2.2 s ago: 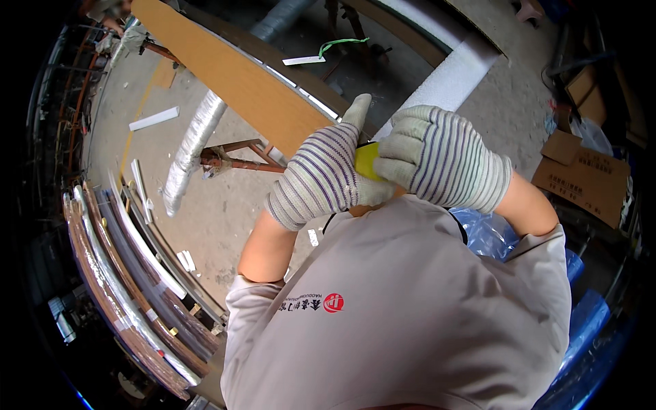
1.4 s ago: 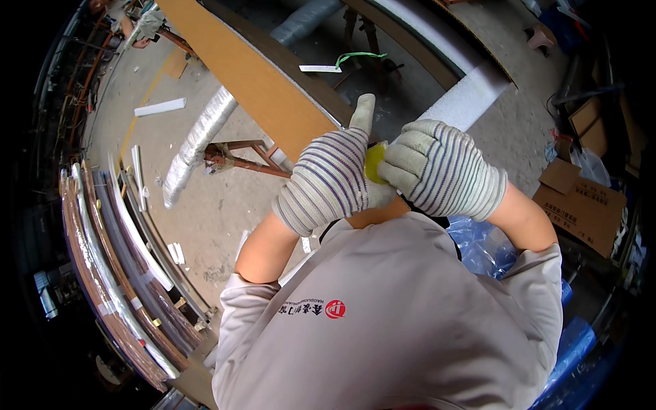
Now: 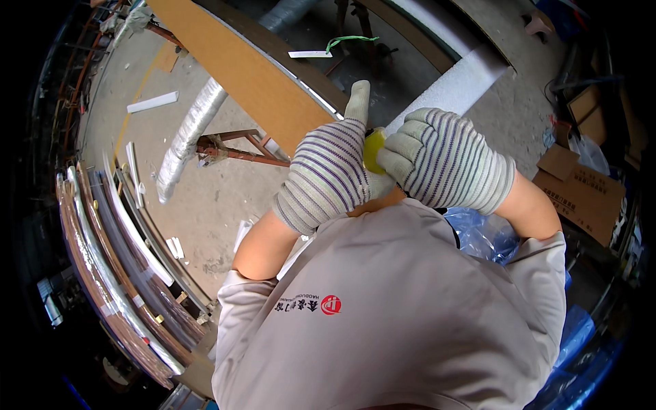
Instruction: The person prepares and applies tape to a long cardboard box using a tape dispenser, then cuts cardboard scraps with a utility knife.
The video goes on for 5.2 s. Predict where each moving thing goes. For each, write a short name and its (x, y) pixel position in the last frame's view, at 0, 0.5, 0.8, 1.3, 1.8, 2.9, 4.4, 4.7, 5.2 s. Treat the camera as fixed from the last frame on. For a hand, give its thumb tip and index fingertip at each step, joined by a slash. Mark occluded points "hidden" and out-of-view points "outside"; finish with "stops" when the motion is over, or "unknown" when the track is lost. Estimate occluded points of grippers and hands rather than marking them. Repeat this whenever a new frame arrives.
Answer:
black tape dispenser with yellow roll: (374, 153) (371, 156) (351, 148) (382, 174) (369, 160) (426, 184) (421, 169) (406, 170) (417, 166)
crumpled clear tape scrap: hidden hidden hidden hidden hidden (449, 157) (437, 141) (434, 141) (445, 141)
left hand: (382, 173)/(355, 89) (387, 185)/(364, 92) (368, 181)/(343, 95) (388, 211)/(371, 100) (368, 202)/(347, 94) (384, 222)/(366, 110) (364, 222)/(364, 136) (360, 220)/(361, 141) (363, 198)/(366, 136)
right hand: (395, 171)/(397, 161) (406, 169)/(400, 160) (461, 181)/(463, 174) (410, 156)/(401, 135) (476, 173)/(473, 168) (481, 175)/(453, 137) (457, 126)/(444, 130) (458, 124)/(431, 125) (470, 117)/(461, 126)

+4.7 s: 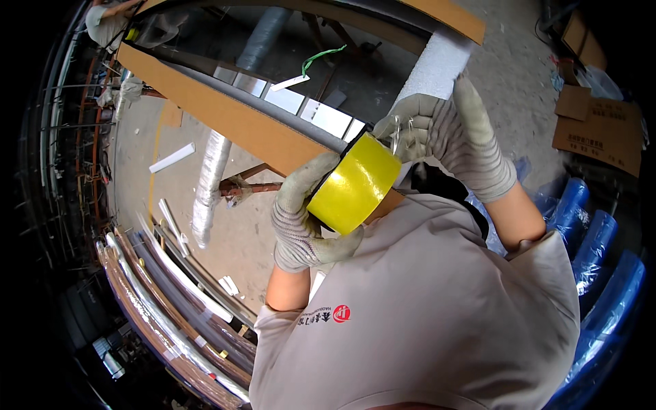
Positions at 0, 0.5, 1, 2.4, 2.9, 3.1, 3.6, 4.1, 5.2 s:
black tape dispenser with yellow roll: (354, 182) (371, 172) (358, 147) (394, 168) (409, 117) (400, 113) (380, 128) stops
crumpled clear tape scrap: (403, 135) (406, 134) (312, 117) (234, 220) (221, 177) (253, 167) (329, 161) hidden hidden
left hand: (357, 230)/(331, 160) (362, 207)/(345, 150) (335, 168)/(322, 133) (283, 229)/(300, 188) (240, 187)/(256, 131) (212, 200)/(263, 134) (282, 153)/(364, 131) (291, 128)/(340, 92) (341, 135)/(417, 127)
right hand: (420, 110)/(396, 120) (423, 100)/(419, 112) (605, 97)/(545, 33) (404, 197)/(402, 163) (405, 144)/(432, 113) (405, 140)/(415, 112) (331, 171)/(330, 139) (335, 190)/(332, 170) (412, 185)/(399, 162)

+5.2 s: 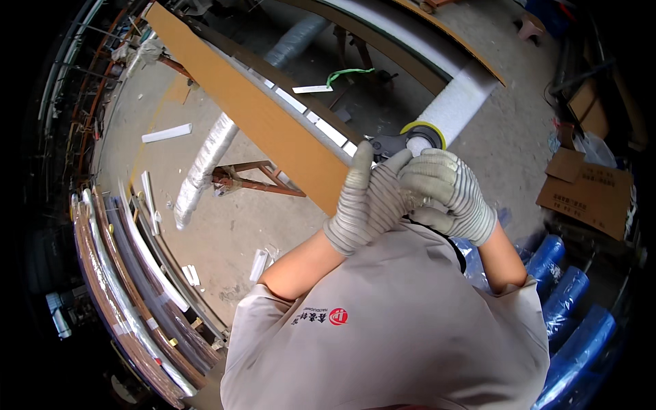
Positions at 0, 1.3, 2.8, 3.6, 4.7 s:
black tape dispenser with yellow roll: (412, 141) (403, 205) (407, 213) (429, 188) (485, 78)
long cardboard edge cover: (251, 111) (285, 115) (280, 136) (267, 93) (267, 93)
long cardboard edge cover: (436, 23) (436, 23) (436, 23) (436, 23) (424, 0)
left hand: (366, 145)/(429, 156) (363, 209)/(377, 175) (350, 195)/(370, 199) (277, 136)/(273, 126) (443, 48)/(449, 69)
right hand: (415, 206)/(410, 183) (416, 223)/(414, 218) (401, 228)/(406, 226) (419, 176)/(417, 171) (487, 94)/(480, 92)

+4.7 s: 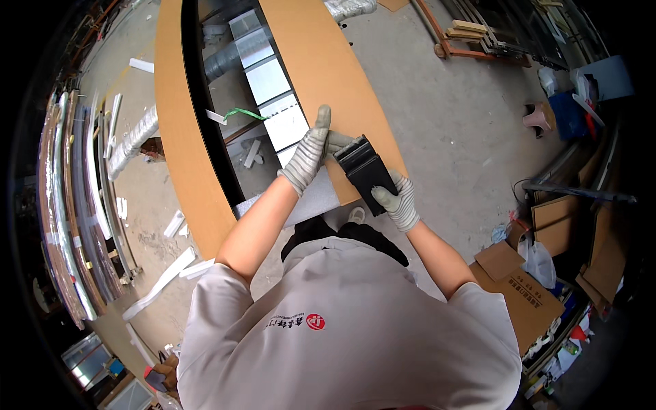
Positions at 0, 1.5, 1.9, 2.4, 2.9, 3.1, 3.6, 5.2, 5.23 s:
black tape dispenser with yellow roll: (367, 174) (368, 211) (357, 205) (373, 222) (370, 193) (430, 167) (296, 171) hidden hidden
long cardboard edge cover: (323, 61) (331, 84) (336, 86) (321, 85) (299, 29) stops
left hand: (339, 121)/(347, 142) (343, 138)/(311, 104) (341, 215)/(346, 211) (329, 181)/(334, 189) (345, 222)/(346, 227) (311, 214)/(315, 221) (330, 237)/(336, 236) (525, 149)/(524, 149) (529, 147)/(528, 146)
right hand: (373, 188)/(373, 179) (364, 225)/(365, 219) (354, 223)/(357, 216) (366, 227)/(371, 224) (382, 160)/(372, 161) (450, 168)/(436, 157) (303, 203)/(317, 181) (549, 185)/(546, 186) (551, 189)/(548, 191)

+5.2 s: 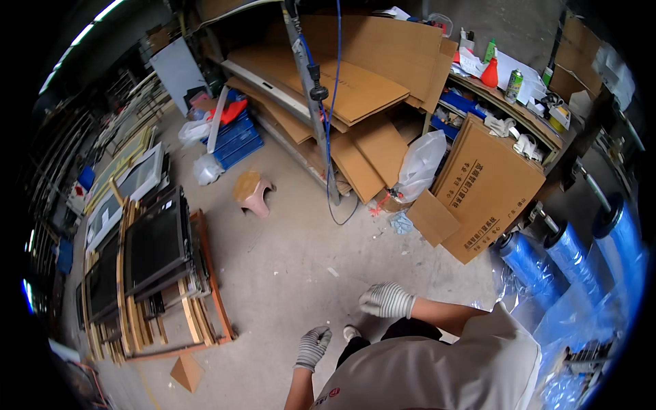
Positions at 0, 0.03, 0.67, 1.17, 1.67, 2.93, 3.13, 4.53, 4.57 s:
short folded cardboard piece: (439, 74) (439, 74) (436, 62) (406, 33) (487, 182) outside hidden hidden hidden
left hand: (329, 334)/(328, 330) (322, 326)/(321, 322) (340, 292)/(338, 293) (381, 185)/(370, 190) (429, 246)/(404, 255) outside outside unknown
right hand: (367, 307)/(367, 300) (369, 296)/(371, 290) (431, 90)/(443, 90) (406, 83)/(403, 69) (431, 265)/(407, 255) outside outside unknown

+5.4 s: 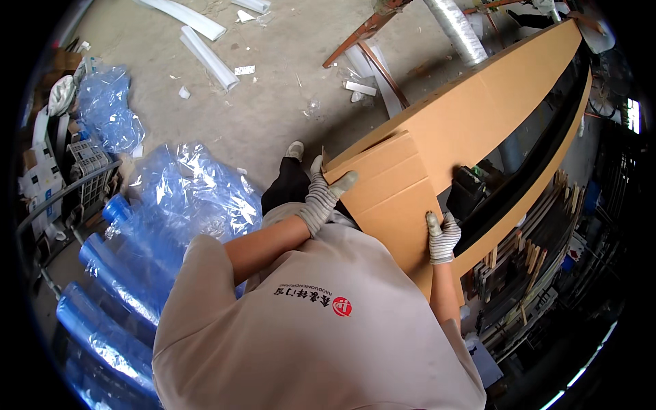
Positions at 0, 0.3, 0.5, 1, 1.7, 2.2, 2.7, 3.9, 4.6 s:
black tape dispenser with yellow roll: (467, 191) (467, 191) (467, 191) (467, 191) (415, 161) (392, 150) (438, 162) (404, 149) (415, 145)
short folded cardboard piece: (400, 210) (394, 212) (392, 213) (413, 224) (398, 221) (404, 216) stops
left hand: (353, 177)/(323, 154) (345, 189)/(328, 160) (329, 178)/(330, 160) (392, 150)/(384, 138) (381, 136)/(383, 127) (358, 118)/(369, 119) (352, 114)/(356, 120) (365, 109)/(391, 117) (348, 133)/(369, 133)
right hand: (429, 212)/(434, 216) (426, 214)/(434, 219) (421, 212)/(432, 222) (443, 215)/(463, 219) (419, 173)/(415, 174) (390, 147)/(393, 156) (473, 176)/(441, 166) (423, 166)/(411, 167) (437, 164)/(415, 163)

